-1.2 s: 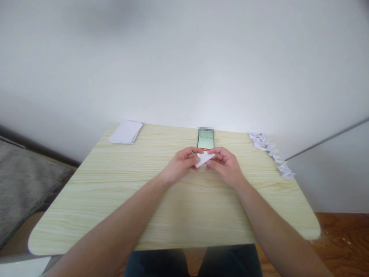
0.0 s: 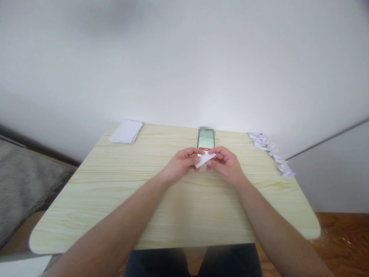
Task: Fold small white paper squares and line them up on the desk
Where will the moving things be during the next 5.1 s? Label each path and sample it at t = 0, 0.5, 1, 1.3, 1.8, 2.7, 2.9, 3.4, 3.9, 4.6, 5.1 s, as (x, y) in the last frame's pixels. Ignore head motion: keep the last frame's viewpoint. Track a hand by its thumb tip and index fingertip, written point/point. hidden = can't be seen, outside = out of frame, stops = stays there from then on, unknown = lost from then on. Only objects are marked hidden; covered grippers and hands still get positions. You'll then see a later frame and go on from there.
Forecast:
small folded white paper: (205, 158) (206, 160) (207, 162) (208, 162) (210, 163) (209, 164) (207, 163) (207, 167) (206, 170) (208, 164) (207, 163)
left hand: (203, 159)/(205, 154) (205, 161)/(205, 155) (205, 161)/(204, 157) (207, 161)/(205, 159) (207, 162)/(205, 162) (205, 162)/(203, 163) (204, 160)/(200, 162) (205, 162)/(201, 164) (205, 163)/(203, 164) stops
right hand: (208, 163)/(210, 155) (209, 162)/(210, 156) (207, 160)/(209, 156) (208, 160)/(209, 158) (208, 161)/(208, 160) (206, 163)/(207, 162) (211, 159)/(207, 160) (205, 166)/(205, 162) (205, 166)/(205, 167) (208, 161)/(208, 161) (207, 161)/(207, 161)

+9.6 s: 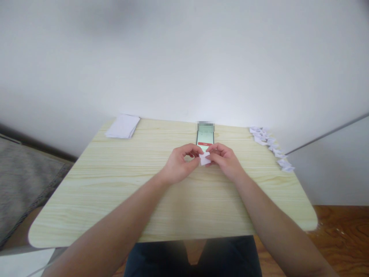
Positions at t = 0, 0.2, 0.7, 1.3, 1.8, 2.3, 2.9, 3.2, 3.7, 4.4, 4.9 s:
left hand: (199, 159)/(203, 156) (200, 160)/(203, 156) (203, 159)/(203, 158) (203, 153)/(200, 158) (204, 155)/(201, 161) (203, 156)/(198, 162) (201, 151)/(196, 157) (200, 151)/(197, 156) (201, 156)/(199, 162) (202, 156)/(200, 161) (202, 154)/(200, 158)
right hand: (207, 156)/(207, 152) (206, 157)/(208, 154) (204, 157)/(207, 156) (205, 157)/(206, 154) (205, 155)/(207, 156) (206, 157)/(208, 160) (203, 158)/(207, 167) (203, 157)/(208, 165) (205, 157)/(205, 159) (205, 161)/(207, 167) (204, 158)/(205, 166)

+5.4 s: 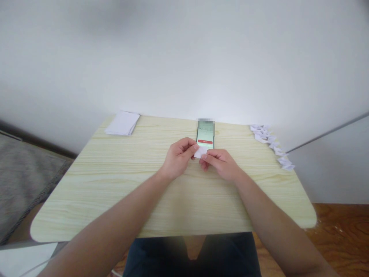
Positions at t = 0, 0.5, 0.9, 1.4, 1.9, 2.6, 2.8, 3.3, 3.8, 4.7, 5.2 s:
small folded white paper: (200, 152) (201, 155) (203, 151) (205, 152) (207, 156) (208, 160) (207, 159) (208, 158) (203, 154) stops
left hand: (199, 146)/(197, 151) (201, 151)/(201, 147) (200, 154)/(199, 149) (202, 155)/(202, 149) (203, 156)/(204, 154) (203, 163)/(205, 159) (201, 162)/(204, 158) (205, 158)/(204, 157) (201, 150)/(198, 152) (201, 153)/(198, 146) (203, 151)/(203, 154)
right hand: (203, 157)/(202, 165) (206, 153)/(207, 158) (208, 151)/(208, 155) (209, 151)/(209, 155) (207, 155)/(208, 157) (208, 158)/(206, 160) (207, 157)/(206, 160) (206, 156)/(206, 161) (207, 152)/(207, 152) stops

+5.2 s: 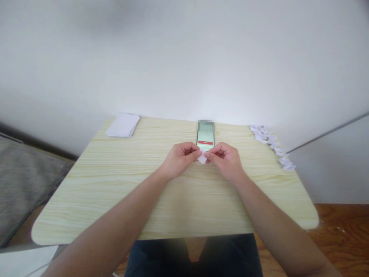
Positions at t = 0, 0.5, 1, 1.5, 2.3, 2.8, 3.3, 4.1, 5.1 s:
small folded white paper: (202, 158) (202, 159) (202, 168) (202, 167) (202, 165) (203, 166) (206, 163) (204, 177) (205, 173)
left hand: (204, 152)/(203, 155) (204, 153)/(204, 157) (197, 165)/(198, 165) (199, 164)/(196, 164) (196, 163)/(196, 165) (198, 164)/(206, 161) (204, 162)/(207, 159) (199, 181)/(201, 178) (201, 173)/(199, 174)
right hand: (206, 154)/(209, 155) (204, 155)/(206, 155) (205, 165)/(206, 165) (205, 164)/(206, 166) (207, 165)/(207, 166) (212, 165)/(209, 163) (208, 167)/(209, 160) (208, 182)/(206, 180) (211, 175)/(214, 179)

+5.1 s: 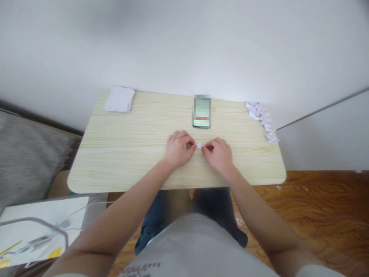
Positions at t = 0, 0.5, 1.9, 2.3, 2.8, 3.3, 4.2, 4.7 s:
left hand: (195, 145)/(194, 146) (194, 146)/(195, 147) (193, 149)/(195, 148) (195, 142)/(195, 137) (196, 140)/(196, 136) (196, 141)/(197, 137) (196, 140)/(195, 137) (197, 141)/(201, 139)
right hand: (204, 147)/(206, 150) (206, 149)/(203, 149) (200, 148)/(201, 148) (200, 141)/(201, 138) (201, 141)/(203, 138) (201, 141)/(201, 139) (197, 144)/(197, 139) (202, 141)/(201, 137)

